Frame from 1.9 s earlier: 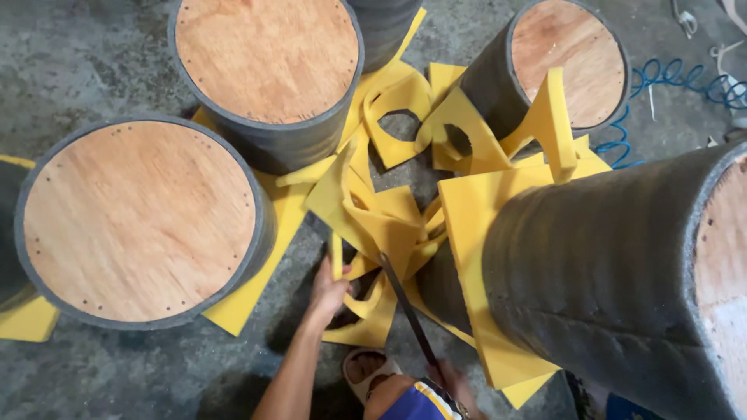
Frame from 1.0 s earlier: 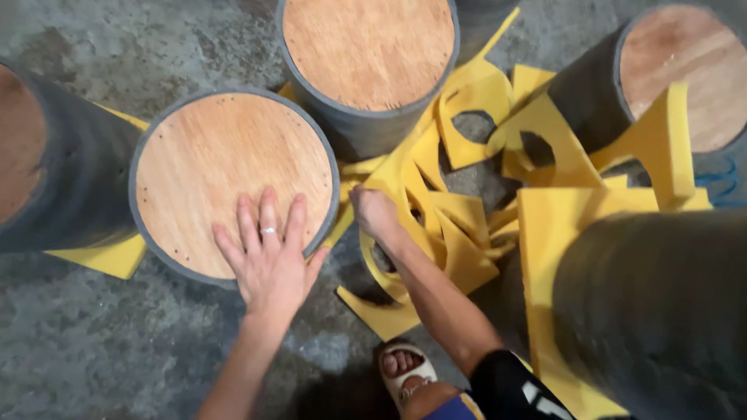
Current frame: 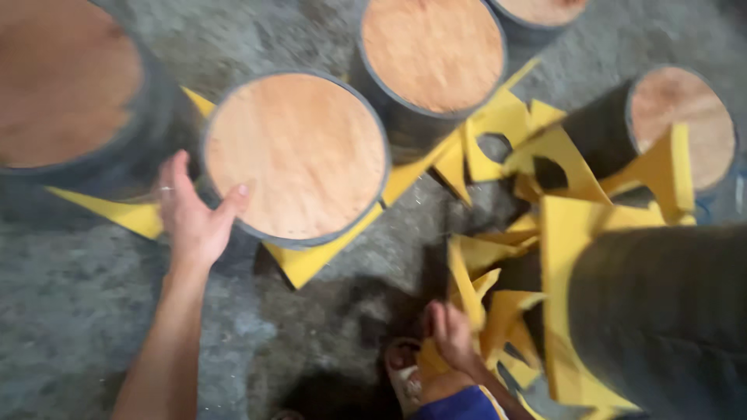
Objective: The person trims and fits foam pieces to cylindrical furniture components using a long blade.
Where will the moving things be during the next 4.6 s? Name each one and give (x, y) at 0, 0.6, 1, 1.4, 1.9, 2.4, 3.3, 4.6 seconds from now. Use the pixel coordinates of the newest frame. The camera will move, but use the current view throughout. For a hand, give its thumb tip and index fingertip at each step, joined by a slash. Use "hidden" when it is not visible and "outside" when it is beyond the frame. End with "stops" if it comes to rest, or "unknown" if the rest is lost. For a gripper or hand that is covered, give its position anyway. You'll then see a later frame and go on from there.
long metal blade: hidden (414, 74) (124, 100) (469, 119) (467, 176) (502, 167) hidden (414, 127)
gray cylinder with plywood end and yellow foam: (296, 161) (253, 178) (10, 274) outside outside stops
gray cylinder with plywood end and yellow foam: (426, 64) (426, 64) (426, 64) (426, 64) (426, 64) (439, 67) (389, 29) (273, 217)
bunch of yellow foam scraps: (490, 297) (458, 266) (458, 266) (458, 266) (499, 259) (492, 251) (475, 216) (475, 216)
left hand: (258, 196)/(215, 158) (203, 185)/(168, 142) unknown
right hand: (432, 302)/(424, 315) (380, 180)/(371, 187) (183, 245)/(172, 246) (421, 214)/(405, 218) (456, 222)/(460, 212) (473, 210)/(463, 212) (385, 148)/(386, 144) (395, 206)/(385, 203)

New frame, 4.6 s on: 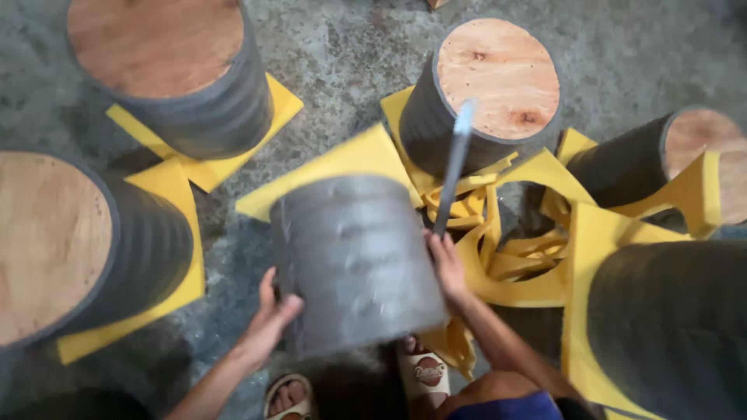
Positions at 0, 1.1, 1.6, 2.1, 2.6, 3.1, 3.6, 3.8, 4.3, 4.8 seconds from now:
long metal blade: (454, 167) (299, 99) (310, 150) (312, 188) (318, 181) (296, 204) (295, 227) (286, 222) (291, 253) (250, 212)
gray cylinder with plywood end and yellow foam: (356, 257) (316, 224) (317, 226) (329, 220) (326, 222) (324, 223) (326, 227) (319, 230) (325, 239) (338, 234)
tapered yellow foam offcut: hidden hidden hidden hidden (276, 156) (277, 158) (276, 163) (254, 178) (255, 178) (271, 175)
left hand: (308, 308)/(275, 272) (275, 149)/(272, 144) (294, 145)/(290, 145) (286, 141)/(285, 144) (265, 175)/(263, 161) (262, 170)/(257, 170) (262, 179)/(252, 163) (240, 217)/(222, 190) (233, 211)/(227, 205) (241, 213)/(233, 202)
right hand: (437, 238)/(426, 234) (347, 170)/(346, 179) (345, 215)/(350, 226) (345, 248)/(344, 267) (361, 243)/(361, 257) (334, 265)/(341, 279) (329, 285)/(338, 298) (327, 282)/(335, 295) (323, 317)/(333, 323) (289, 265)/(298, 277)

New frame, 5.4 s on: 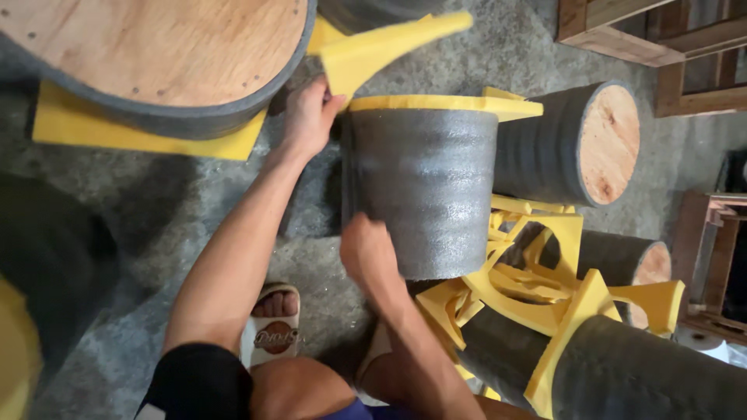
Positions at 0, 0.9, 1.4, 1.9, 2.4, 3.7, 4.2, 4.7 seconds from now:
long metal blade: (353, 157) (496, 181) (569, 192) (478, 174) (481, 131) (441, 141) (416, 164) hidden
gray cylinder with plywood end and yellow foam: (420, 187) (450, 162) (438, 172) (461, 172) (452, 152) (433, 164) stops
arched yellow foam offcut: hidden hidden hidden (472, 116) (463, 94) (451, 90) (460, 89) (509, 95)
left hand: (340, 96)/(335, 85) (428, 204)/(428, 160) (497, 103)/(505, 85) (510, 99)/(501, 85) (481, 74)/(486, 63) (446, 81)/(443, 68) (457, 76)/(454, 62) unknown
right hand: (353, 234)/(355, 239) (483, 177)/(472, 178) (502, 244)/(491, 244) (476, 246)/(464, 248) (465, 209)/(454, 219) (427, 221)/(418, 234) (419, 234)/(414, 250) (466, 194)/(451, 202)

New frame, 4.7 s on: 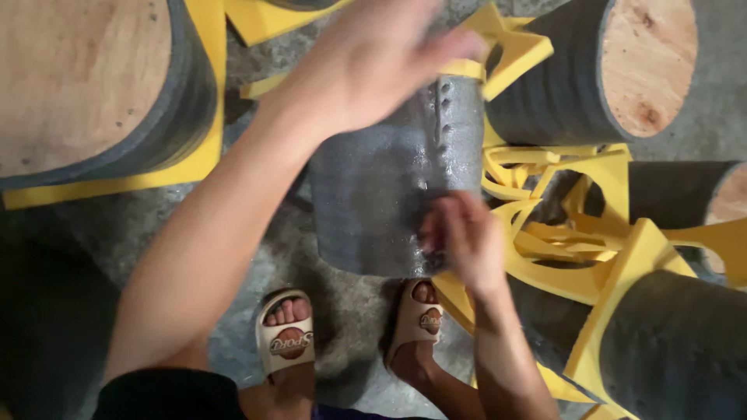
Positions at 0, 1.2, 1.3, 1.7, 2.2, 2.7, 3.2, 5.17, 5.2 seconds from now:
long metal blade: hidden (487, 91) (477, 92) (465, 73) (449, 41) (453, 30) (447, 52) (469, 89) (470, 91)
gray cylinder with plywood end and yellow foam: (397, 175) (390, 145) (378, 147) (390, 128) (381, 123) (378, 124) (378, 125) (408, 143) (407, 141)
right hand: (446, 198)/(433, 210) (494, 176)/(482, 181) (489, 177)/(478, 184) (461, 156)/(452, 161) (444, 119)/(435, 135) (451, 88)/(441, 98) (443, 132)/(431, 144) (477, 147)/(466, 156) (475, 154)/(464, 163)

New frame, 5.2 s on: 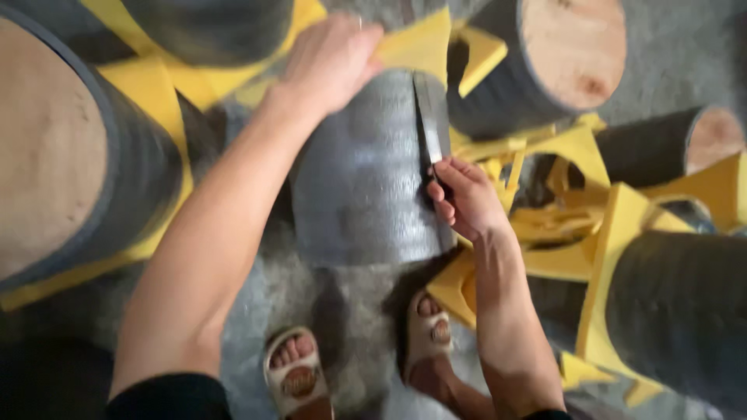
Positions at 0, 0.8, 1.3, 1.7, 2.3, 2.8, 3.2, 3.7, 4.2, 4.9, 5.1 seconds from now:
long metal blade: (425, 105) (380, 130) (353, 85) (317, 92) (394, 80) (420, 141) (362, 68) (344, 114) (306, 123) (290, 158) (264, 130)
gray cylinder with plywood end and yellow foam: (371, 166) (371, 161) (371, 159) (364, 159) (382, 163) (344, 202) (311, 187) (289, 180) (279, 183) (290, 183) (291, 185)
pointed yellow foam offcut: (414, 44) (389, 52) (373, 56) (367, 66) (402, 110) (402, 110) (372, 74) (353, 64) (336, 61) (300, 58) (301, 62)
right hand: (441, 167)/(432, 178) (397, 207)/(396, 224) (374, 161)/(376, 183) (345, 175)/(352, 200) (445, 170)/(445, 174) (445, 186)/(436, 183) (387, 155)/(378, 148) (367, 196)/(365, 207) (330, 200)/(329, 213) (312, 247)/(311, 258) (288, 206)/(293, 222)

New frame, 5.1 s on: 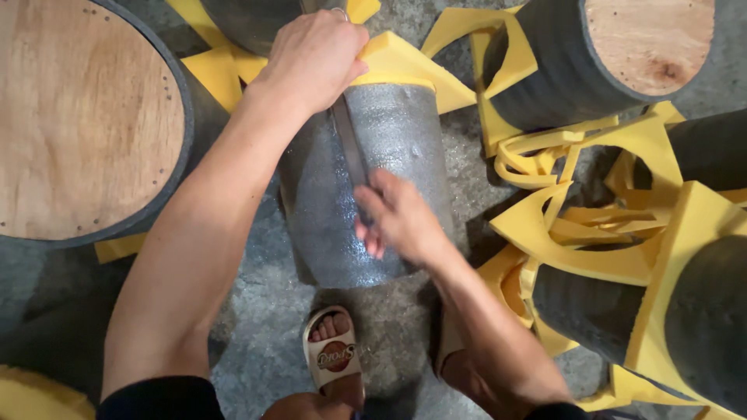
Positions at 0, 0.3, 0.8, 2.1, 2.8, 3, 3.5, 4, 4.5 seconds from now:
long metal blade: (345, 128) (345, 174) (365, 185) (400, 57) (325, 72) (291, 88) (300, 100) (296, 105) (234, 234)
gray cylinder with plywood end and yellow foam: (364, 181) (365, 182) (370, 201) (287, 242) (192, 315) (217, 287) (238, 289) (170, 303) outside
right hand: (363, 200)/(366, 215) (364, 262)/(363, 272) (418, 295)/(414, 301) (414, 164)/(396, 150) (368, 188)/(361, 187) (334, 180)/(325, 184) (338, 200)/(332, 208) (318, 197)/(308, 206) (252, 298)/(245, 300)

